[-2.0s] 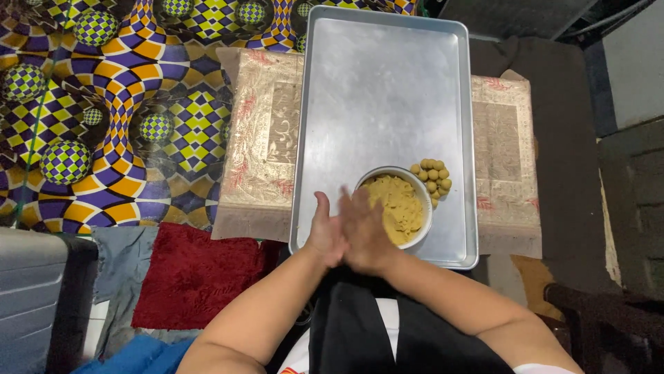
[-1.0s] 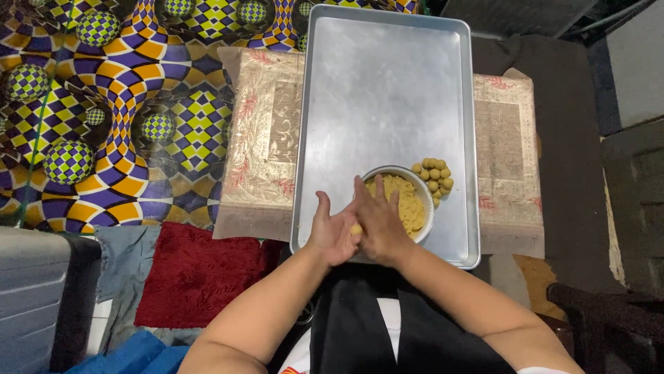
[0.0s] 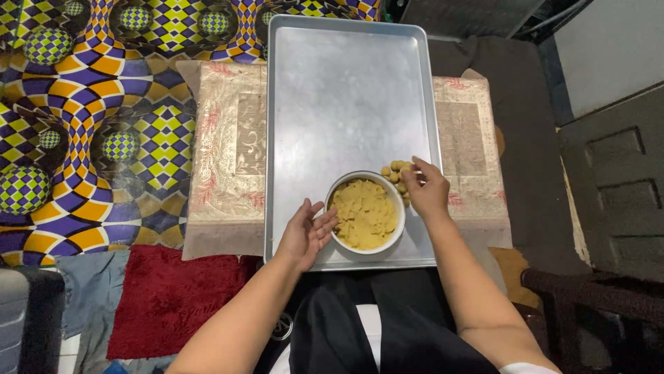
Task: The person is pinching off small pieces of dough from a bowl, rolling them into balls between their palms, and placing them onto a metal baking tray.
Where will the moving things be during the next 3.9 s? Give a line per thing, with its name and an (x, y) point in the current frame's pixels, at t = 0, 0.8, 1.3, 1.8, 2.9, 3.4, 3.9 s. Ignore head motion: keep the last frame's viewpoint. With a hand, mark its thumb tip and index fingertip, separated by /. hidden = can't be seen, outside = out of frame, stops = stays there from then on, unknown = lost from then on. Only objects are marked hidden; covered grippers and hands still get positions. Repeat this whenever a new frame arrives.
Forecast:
left hand: (305, 198)/(321, 204) (316, 203)/(323, 207) (319, 204)/(326, 206) (320, 206)/(326, 206) (324, 208)/(325, 207) (319, 205)/(326, 205) (314, 201)/(323, 207)
right hand: (403, 173)/(411, 161) (354, 222)/(352, 193) (355, 220)/(354, 205) (341, 229)/(343, 194) (340, 233)/(339, 194) (339, 230)/(336, 206) (336, 232)/(332, 211)

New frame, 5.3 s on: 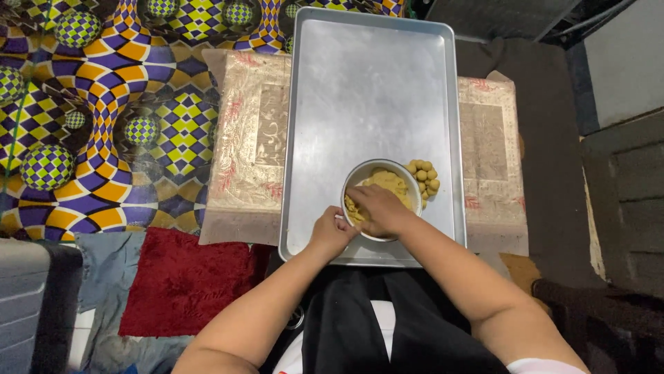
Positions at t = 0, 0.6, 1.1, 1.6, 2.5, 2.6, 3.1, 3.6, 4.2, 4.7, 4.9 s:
left hand: (361, 227)/(346, 216) (346, 227)/(339, 215) (344, 227)/(338, 215) (343, 227)/(339, 216) (345, 227)/(339, 217) (345, 228)/(338, 216) (346, 228)/(339, 216) (347, 227)/(339, 216) (348, 228)/(339, 216) (349, 209)/(336, 202) (336, 200)/(339, 202)
right hand: (353, 229)/(346, 191) (355, 211)/(352, 191) (366, 233)/(368, 230) (361, 229)/(360, 228) (348, 208)/(346, 201) (348, 207)/(347, 199) (362, 223)/(366, 203) (368, 213)/(369, 194) (365, 228)/(361, 222) (360, 221)/(364, 198) (359, 212)/(361, 204)

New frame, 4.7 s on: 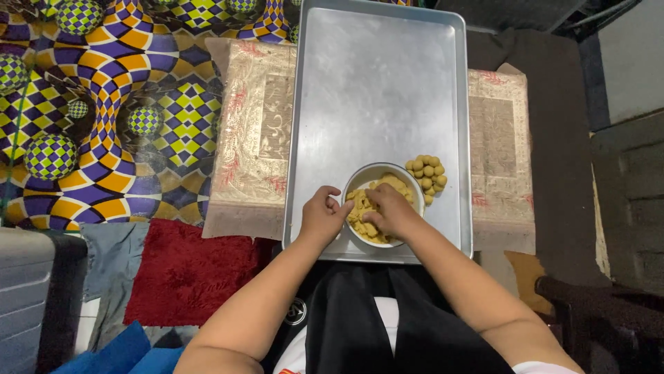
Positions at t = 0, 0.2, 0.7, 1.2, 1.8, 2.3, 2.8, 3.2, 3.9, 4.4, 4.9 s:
small yellow dough ball: hidden hidden hidden (374, 199) (357, 212) (341, 224) (339, 223) (338, 223) hidden hidden hidden
left hand: (352, 203)/(339, 196) (339, 194)/(343, 196) (333, 186)/(352, 188) (331, 189)/(346, 184) (342, 197)/(356, 192) (313, 182)/(360, 182) (334, 188)/(355, 187) (298, 184)/(352, 183) (315, 184)/(357, 176) (308, 188)/(359, 190) (301, 189)/(358, 180)
right hand: (363, 216)/(367, 192) (362, 207)/(364, 198) (371, 213)/(368, 202) (379, 200)/(375, 190) (345, 234)/(337, 227) (354, 216)/(351, 210) (344, 227)/(336, 227) (386, 208)/(380, 203) (317, 264)/(323, 194) (313, 271)/(326, 202) (323, 227)/(354, 170)

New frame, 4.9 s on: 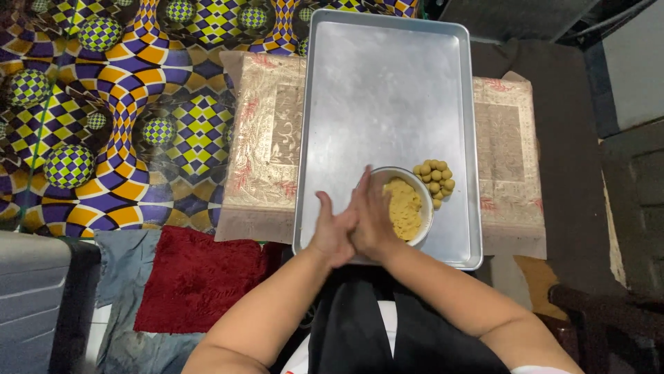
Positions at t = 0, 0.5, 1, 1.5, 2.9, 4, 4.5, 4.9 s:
left hand: (311, 191)/(365, 182) (326, 198)/(386, 201) (319, 194)/(370, 196) (311, 188)/(366, 188) (316, 186)/(378, 188) (320, 191)/(381, 200) (324, 198)/(383, 209) (321, 196)/(381, 205)
right hand: (332, 229)/(361, 173) (328, 246)/(360, 176) (320, 280)/(339, 204) (337, 256)/(354, 193) (343, 231)/(354, 177) (342, 228)/(361, 174) (350, 218)/(363, 170) (346, 222)/(356, 172)

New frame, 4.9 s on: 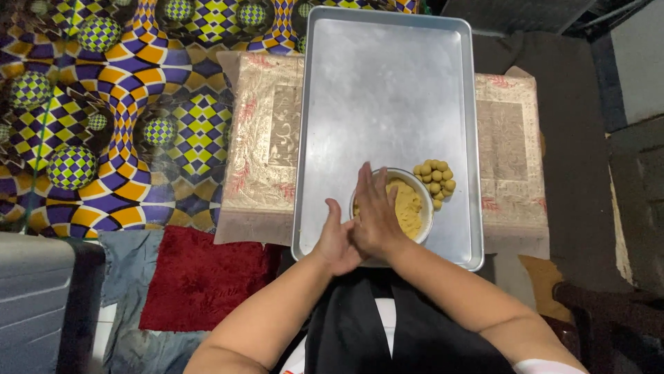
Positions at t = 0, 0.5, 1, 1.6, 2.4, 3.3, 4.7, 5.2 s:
left hand: (320, 199)/(382, 207) (326, 196)/(365, 199) (326, 188)/(374, 204) (313, 188)/(377, 193) (314, 186)/(357, 193) (306, 188)/(365, 186) (316, 193)/(375, 194) (325, 221)/(364, 209)
right hand: (346, 224)/(356, 173) (337, 227)/(360, 171) (333, 237)/(343, 185) (347, 227)/(346, 182) (334, 258)/(336, 200) (337, 245)/(349, 191) (344, 229)/(355, 175) (337, 237)/(342, 185)

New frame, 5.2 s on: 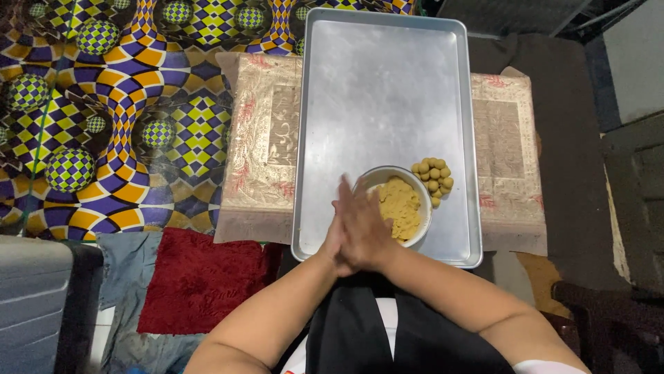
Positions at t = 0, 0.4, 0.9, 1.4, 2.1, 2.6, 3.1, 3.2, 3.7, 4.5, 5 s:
small yellow dough piece: hidden hidden hidden hidden hidden hidden (389, 202) (383, 206) (372, 213) (354, 225) hidden
left hand: (327, 219)/(365, 208) (337, 216)/(379, 214) (313, 213)/(372, 200) (315, 197)/(367, 198) (338, 187)/(352, 193) (349, 193)/(353, 196) (351, 193)/(354, 195) (350, 192)/(355, 195) (344, 194)/(364, 198) (314, 189)/(362, 193) (308, 191)/(362, 187)
right hand: (339, 236)/(344, 184) (346, 234)/(353, 182) (337, 247)/(341, 190) (331, 246)/(330, 198) (413, 185)/(418, 171) (385, 228)/(378, 214) (390, 210)/(384, 196) (389, 212)/(380, 197) (347, 231)/(344, 228) (353, 205)/(353, 180) (335, 239)/(337, 187)

